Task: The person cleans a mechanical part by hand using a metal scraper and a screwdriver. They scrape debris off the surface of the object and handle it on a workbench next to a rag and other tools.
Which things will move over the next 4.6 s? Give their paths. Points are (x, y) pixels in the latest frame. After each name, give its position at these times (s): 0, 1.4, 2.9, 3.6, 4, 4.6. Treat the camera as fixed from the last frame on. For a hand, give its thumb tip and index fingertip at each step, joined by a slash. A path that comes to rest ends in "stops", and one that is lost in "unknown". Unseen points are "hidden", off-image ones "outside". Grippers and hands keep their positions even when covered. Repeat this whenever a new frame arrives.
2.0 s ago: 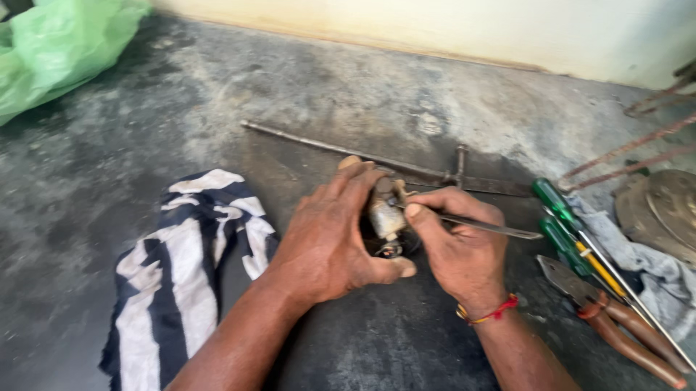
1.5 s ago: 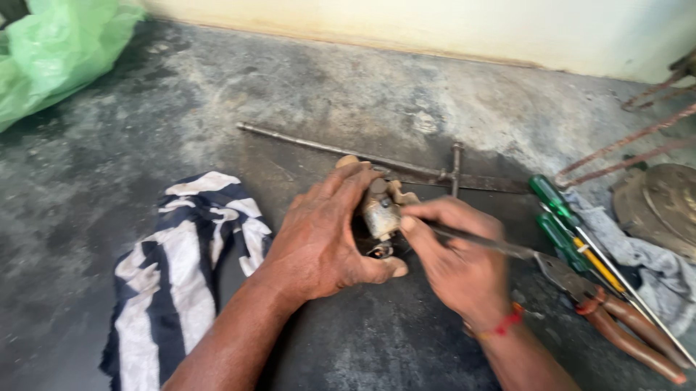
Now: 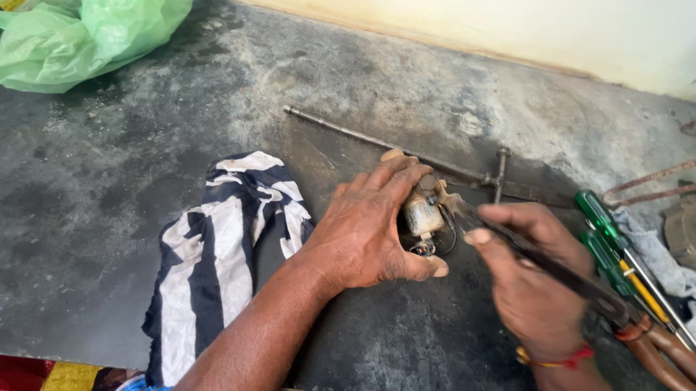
flat hacksaw blade scraper: (544, 264) (506, 253) (502, 261) (516, 259) (519, 257) (525, 248)
right hand: (472, 231)/(482, 212) (457, 221)/(470, 218) (448, 225)/(460, 228) (459, 224)/(470, 225) (465, 223)/(474, 227) (475, 221)/(486, 224)

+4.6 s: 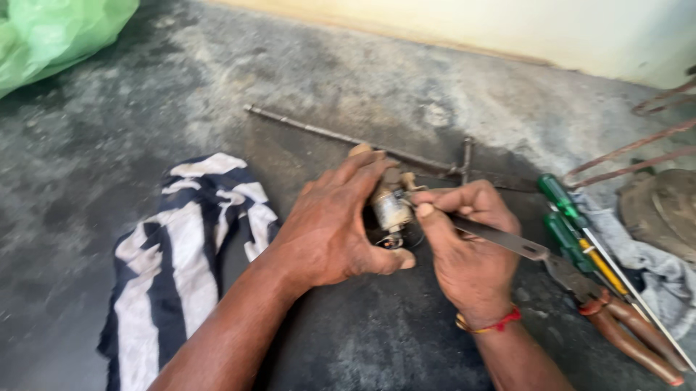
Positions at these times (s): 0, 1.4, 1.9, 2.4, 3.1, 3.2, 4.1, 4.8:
flat hacksaw blade scraper: (481, 230) (482, 224) (481, 219) (488, 224) (485, 251) (472, 252) (492, 253) (495, 251)
right hand: (432, 208)/(442, 209) (437, 206)/(446, 210) (440, 201)/(443, 207) (434, 194)/(443, 202) (424, 222)/(435, 226) (424, 223)/(437, 228) (439, 224)/(455, 225) (432, 218)/(442, 221)

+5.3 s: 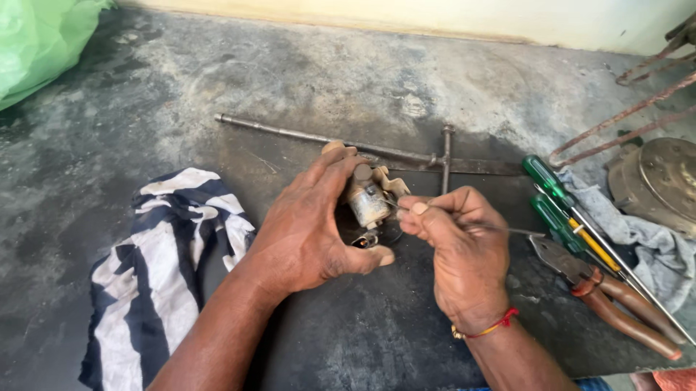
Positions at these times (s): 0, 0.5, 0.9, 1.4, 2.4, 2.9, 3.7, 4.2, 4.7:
flat hacksaw blade scraper: (468, 224) (464, 228) (463, 232) (473, 230) (459, 184) (460, 183) (453, 178) (454, 177) (455, 183)
right hand: (426, 206)/(429, 211) (416, 205)/(424, 207) (419, 211)/(426, 214) (416, 216)/(426, 212) (397, 203)/(398, 202) (398, 202)/(400, 205) (388, 205)/(395, 207) (389, 202)/(397, 200) (388, 205)/(394, 200)

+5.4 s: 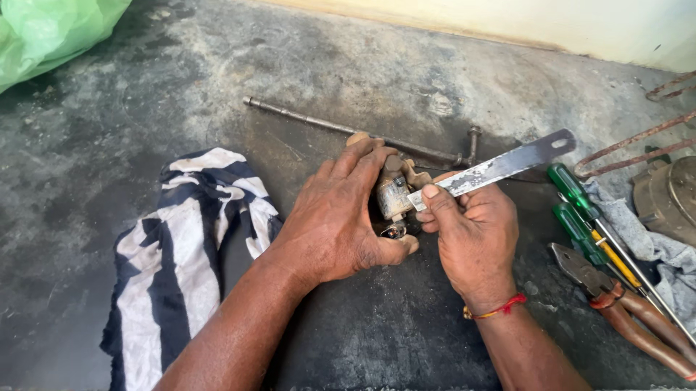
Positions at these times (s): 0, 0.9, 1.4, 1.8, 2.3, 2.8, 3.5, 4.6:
flat hacksaw blade scraper: (493, 171) (481, 159) (466, 150) (451, 180) (541, 177) (533, 213) (472, 200) (426, 229)
left hand: (404, 256)/(379, 153) (402, 255)/(387, 147) (399, 259)/(387, 143) (405, 259)/(384, 143) (412, 227)/(377, 154) (410, 236)/(367, 147) (428, 217)/(366, 146) (412, 215)/(377, 175)
right hand: (429, 189)/(425, 192) (411, 189)/(420, 185) (405, 186)/(415, 184) (395, 206)/(403, 203) (456, 185)/(459, 184) (476, 183)/(481, 165) (452, 209)/(491, 142) (421, 195)/(415, 174)

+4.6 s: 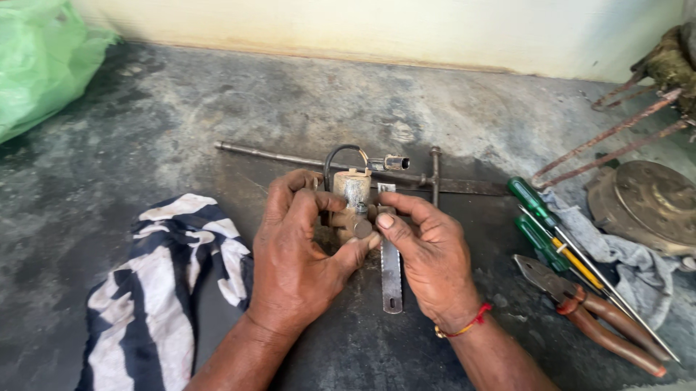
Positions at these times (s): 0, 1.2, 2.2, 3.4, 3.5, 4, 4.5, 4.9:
dirty metal solenoid valve with wire connector: (352, 209) (318, 218) stops
flat hacksaw blade scraper: (390, 250) (400, 253) (358, 229) (334, 220) (329, 212) (328, 219) (327, 211) (326, 205)
left hand: (371, 240)/(334, 205) (281, 170)/(301, 182) (280, 169)/(302, 180) (286, 173)/(294, 184) (281, 179)/(292, 188) (282, 173)/(297, 185) stops
right hand: (382, 218)/(377, 198) (381, 238)/(414, 188) (353, 249)/(359, 199) (344, 251)/(339, 217) (341, 245)/(335, 209) (336, 248)/(328, 209) (340, 241)/(338, 206) (340, 240)/(334, 210)

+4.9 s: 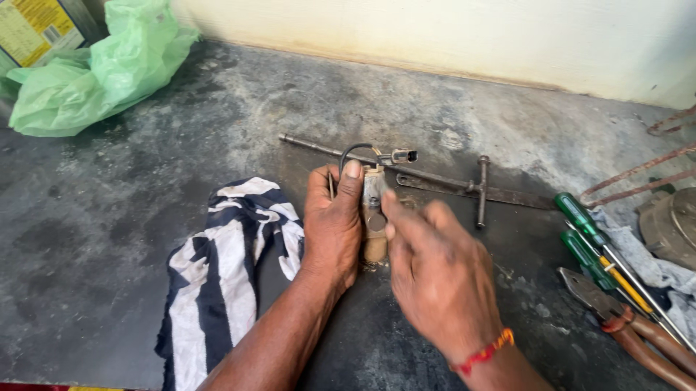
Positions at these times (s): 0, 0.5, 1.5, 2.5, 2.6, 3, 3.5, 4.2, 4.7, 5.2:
flat hacksaw blade scraper: (384, 195) (386, 203) (397, 204) (393, 203) (388, 215) (390, 212) (384, 213) (388, 226) (387, 203) (387, 206)
right hand: (394, 229)/(391, 201) (398, 230)/(396, 197) (402, 220)/(400, 188) (401, 231)/(401, 198) (400, 228)/(397, 191) (399, 237)/(396, 200) (399, 235)/(399, 199) (393, 235)/(390, 199) (397, 229)/(394, 191) (400, 241)/(397, 203)

